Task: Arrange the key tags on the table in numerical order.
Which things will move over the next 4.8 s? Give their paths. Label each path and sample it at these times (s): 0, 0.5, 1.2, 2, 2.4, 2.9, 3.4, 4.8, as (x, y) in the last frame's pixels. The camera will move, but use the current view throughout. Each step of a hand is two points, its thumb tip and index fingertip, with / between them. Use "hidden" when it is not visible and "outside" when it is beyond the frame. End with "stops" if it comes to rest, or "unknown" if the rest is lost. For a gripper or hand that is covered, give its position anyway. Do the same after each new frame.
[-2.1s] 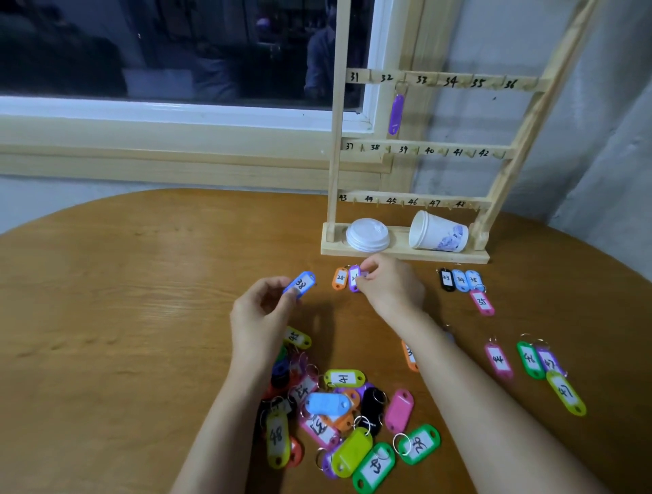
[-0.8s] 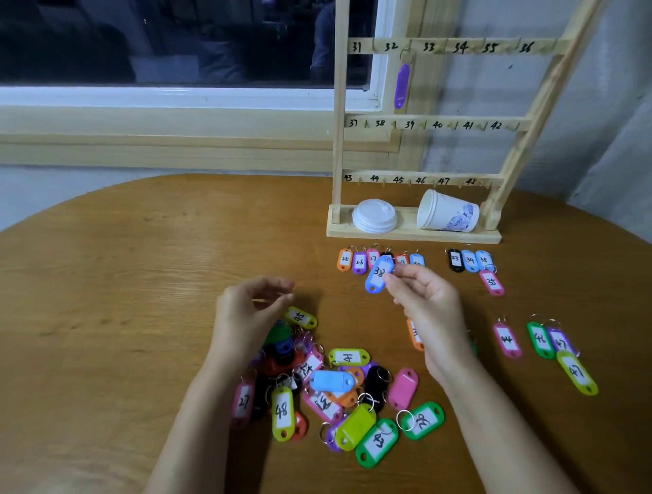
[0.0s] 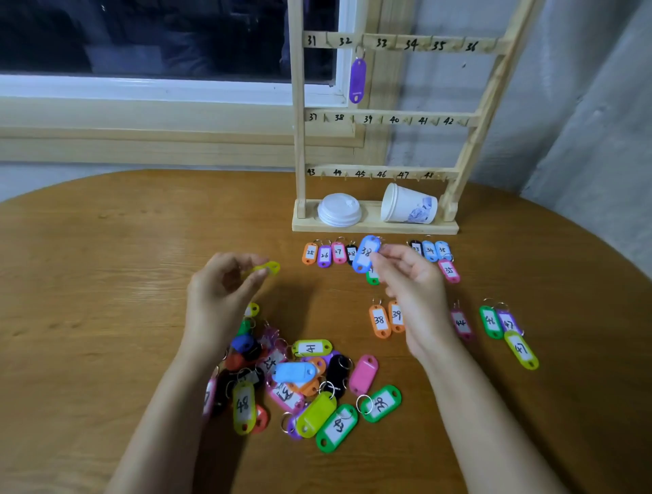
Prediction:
blue key tag 38: (366, 254) (406, 324) (402, 337) (398, 354) stops
yellow key tag 45: (265, 269) (310, 281) (362, 331) (432, 315) (480, 306) (536, 306) (482, 321) (500, 330)
yellow key tag 41: (312, 347) (312, 347) (312, 345) (312, 343) (330, 308) (379, 318) (380, 315) (464, 335)
left hand: (266, 272)/(264, 265) (312, 279)/(313, 273) (356, 324)/(356, 312) (323, 348)/(332, 326) (334, 303)/(345, 281) (378, 315)/(390, 305) (379, 324)/(381, 317) (380, 376)/(385, 357)
right hand: (373, 257)/(374, 248) (411, 324)/(413, 313) (368, 336)/(366, 321) (435, 321)/(438, 312) (483, 314)/(480, 304) (537, 315)/(538, 307) (486, 319)/(489, 309) (473, 345)/(473, 337)

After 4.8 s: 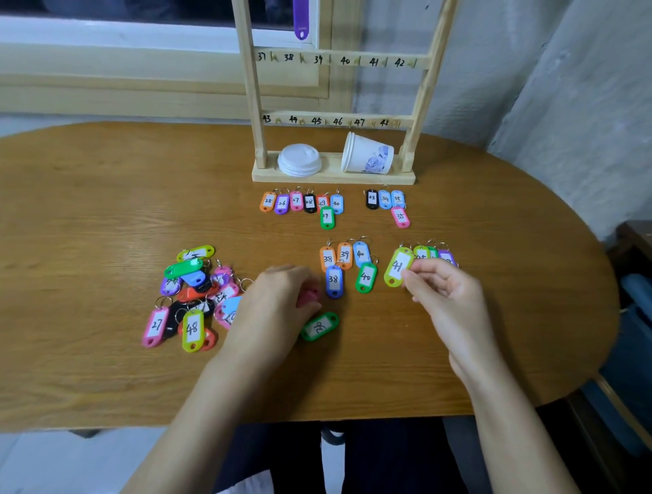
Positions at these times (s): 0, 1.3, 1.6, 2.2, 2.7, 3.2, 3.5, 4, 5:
yellow key tag 45: (421, 254) (421, 254) (421, 254) (421, 254) (420, 255) (420, 256) (423, 253) (445, 254) (445, 260)
yellow key tag 41: (398, 267) (374, 257) stops
pink key tag 42: (307, 297) (308, 266) (322, 270) (392, 261) (397, 254) (389, 255) stops
green key tag 36: (320, 326) (320, 326) (320, 326) (322, 321) (317, 282) (309, 272) (318, 272) (322, 273) (330, 276)
pink key tag 44: (403, 261) (403, 261) (403, 261) (403, 261) (403, 261) (403, 261) (403, 261) (426, 262) (425, 262)
green key tag 46: (432, 253) (432, 253) (432, 253) (432, 253) (433, 253) (433, 253) (434, 253) (454, 257) (457, 260)
purple key tag 47: (446, 257) (446, 257) (446, 257) (446, 257) (446, 257) (446, 257) (446, 257) (467, 250) (471, 253)
yellow key tag 47: (452, 280) (452, 280) (452, 280) (452, 280) (452, 280) (452, 280) hidden hidden (475, 276)
left hand: (320, 303)/(325, 286) (306, 262)/(305, 244) (317, 274)/(317, 258) (335, 329)/(339, 301) (322, 291)/(326, 278) (313, 278)/(319, 265) (320, 279)/(325, 268) (325, 280)/(332, 268) (331, 285)/(338, 270)
right hand: (402, 273)/(403, 267) (373, 247)/(371, 241) (333, 279)/(331, 270) (395, 272)/(397, 263) (403, 250)/(406, 244) (421, 260)/(422, 252) (402, 289)/(404, 263) (425, 285)/(426, 264) (478, 280)/(473, 274)

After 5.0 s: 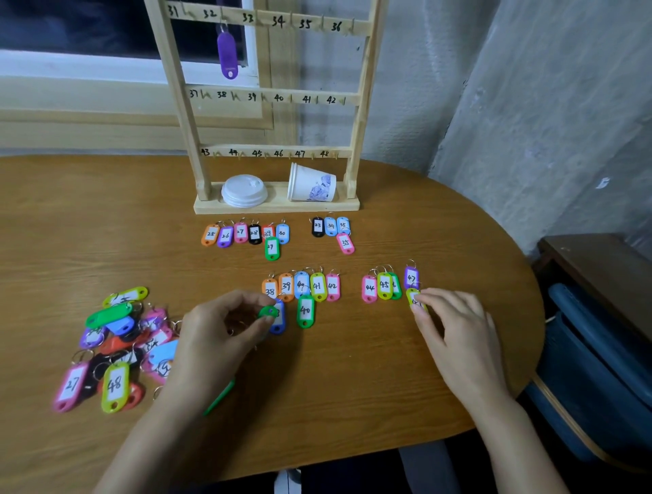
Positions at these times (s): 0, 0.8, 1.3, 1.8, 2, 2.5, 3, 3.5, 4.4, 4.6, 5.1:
green key tag 36: (268, 313) (260, 313) (299, 301) (303, 305) (306, 302) (333, 241) (363, 212) (353, 224) stops
black key tag 36: (212, 346) (212, 346) (212, 346) (215, 335) (216, 330) (228, 278) (238, 233) (237, 232) (279, 248) (301, 252) (327, 245)
purple key tag 28: (205, 329) (205, 329) (205, 329) (205, 329) (205, 329) (205, 329) (205, 329) (205, 329) (205, 329) (205, 329) (215, 302)
left hand: (270, 321)/(275, 307) (252, 307)/(254, 296) (189, 314)/(192, 302) (230, 343)/(233, 313) (227, 336)/(234, 307) (247, 259)/(241, 255) (243, 236)/(238, 231) (238, 230)/(237, 230) (236, 279)/(233, 274) (206, 312)/(201, 299) (221, 321)/(224, 302)
right hand: (415, 304)/(413, 297) (295, 316)/(289, 306) (297, 308)/(297, 308) (307, 311)/(304, 302) (308, 309)/(309, 303) (339, 244)/(342, 239) (365, 205)/(368, 203) (355, 205)/(361, 201) (284, 248)/(283, 239) (305, 247)/(307, 237) (331, 240)/(332, 224)

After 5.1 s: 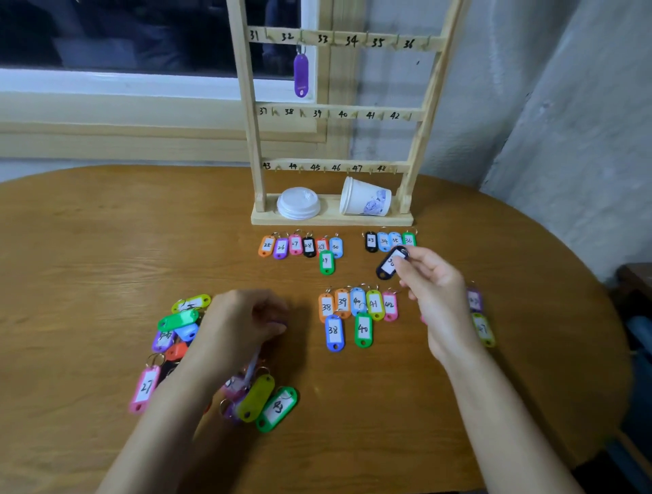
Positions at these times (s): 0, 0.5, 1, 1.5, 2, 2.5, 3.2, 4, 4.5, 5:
black key tag 36: (391, 263) (427, 253) (418, 262) stops
purple key tag 28: (280, 315) (289, 289) (292, 279) (311, 311) (333, 299) (328, 294) (316, 273) (314, 250) (307, 267) (307, 267)
orange key tag 34: (262, 348) (262, 348) (262, 348) (262, 348) (262, 348) (256, 349) (244, 317) (209, 249) (221, 253) (234, 262)
left hand: (282, 333)/(290, 316) (288, 291)/(292, 289) (295, 287)/(280, 246) (306, 305)/(312, 294) (255, 325)/(258, 309) (267, 360)/(278, 330) (263, 314)/(266, 299) (220, 256)/(217, 252) (228, 260)/(227, 253) (245, 275)/(243, 265)
right hand: (397, 258)/(398, 242) (425, 243)/(426, 238) (411, 240)/(413, 236) (326, 318)/(321, 311) (334, 307)/(333, 301) (329, 300)/(328, 291) (317, 279)/(317, 271) (316, 249)/(317, 246) (292, 247)/(293, 242) (254, 260)/(257, 249)

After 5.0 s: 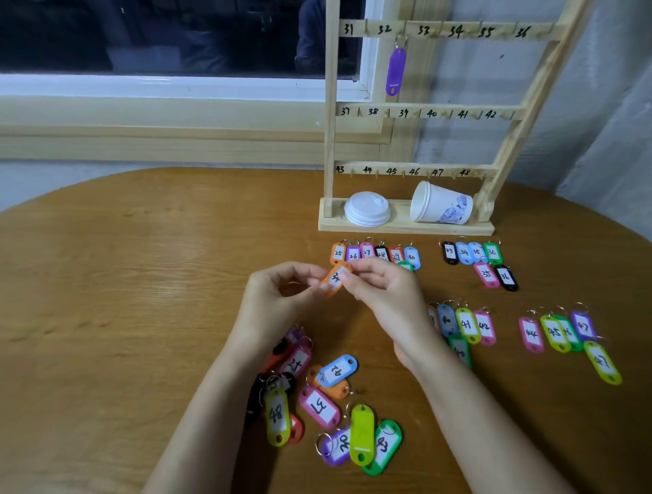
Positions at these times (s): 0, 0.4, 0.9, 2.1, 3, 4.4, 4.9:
orange key tag 34: (335, 278) (365, 272) (403, 256) (470, 275) stops
yellow key tag 41: (277, 316) (277, 316) (279, 309) (342, 278) (343, 287) (525, 319) (489, 361)
light blue key tag 42: (336, 371) (336, 371) (336, 371) (336, 371) (336, 371) (346, 321) (384, 324)
left hand: (331, 289)/(328, 278) (277, 297)/(276, 284) (285, 317)/(290, 292) (339, 283)/(340, 277) (327, 280)/(330, 266) (357, 331)/(366, 321) (390, 333)/(392, 326)
right hand: (340, 273)/(340, 261) (371, 261)/(370, 252) (411, 245)/(411, 237) (470, 250)/(477, 249) (350, 292)/(348, 280) (526, 304)/(518, 288) (482, 342)/(477, 331)

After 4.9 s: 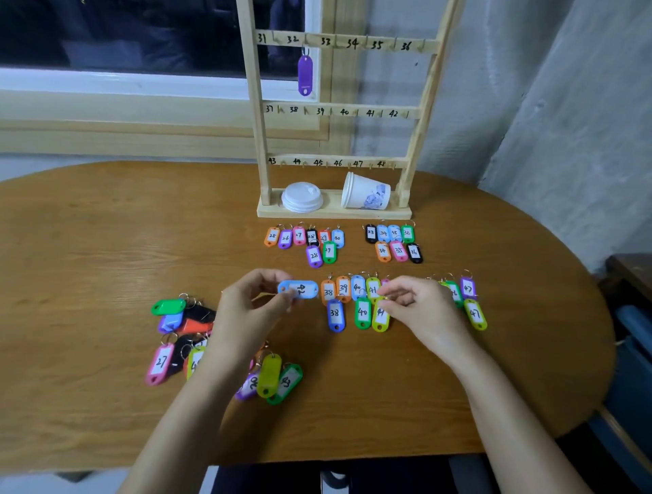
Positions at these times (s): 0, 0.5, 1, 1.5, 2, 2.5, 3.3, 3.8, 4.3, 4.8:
light blue key tag 42: (297, 289) (323, 291) (339, 306) (358, 315) (407, 298) (405, 315) (398, 329) stops
yellow key tag 48: (269, 375) (269, 375) (269, 375) (271, 366) (279, 347) (298, 322) (309, 309) (333, 315) (387, 310) (431, 299)
green key tag 43: (286, 383) (286, 383) (286, 383) (286, 383) (286, 383) (286, 383) (286, 383) (286, 383) (296, 358) (311, 330)
left hand: (294, 292)/(294, 286) (317, 299)/(312, 294) (306, 322)/(304, 313) (289, 370)/(284, 354) (289, 363)/(297, 335) (301, 329)/(299, 318) (300, 316)/(302, 308) (313, 333)/(309, 328) (305, 365)/(311, 340) (314, 322)/(313, 311)
right hand: (379, 302)/(376, 293) (350, 294)/(345, 288) (347, 301)/(348, 291) (365, 309)/(366, 299) (414, 295)/(417, 285) (406, 306)/(406, 298) (357, 318)/(352, 311) (340, 307)/(343, 299) (394, 303)/(399, 293) (444, 296)/(444, 280)

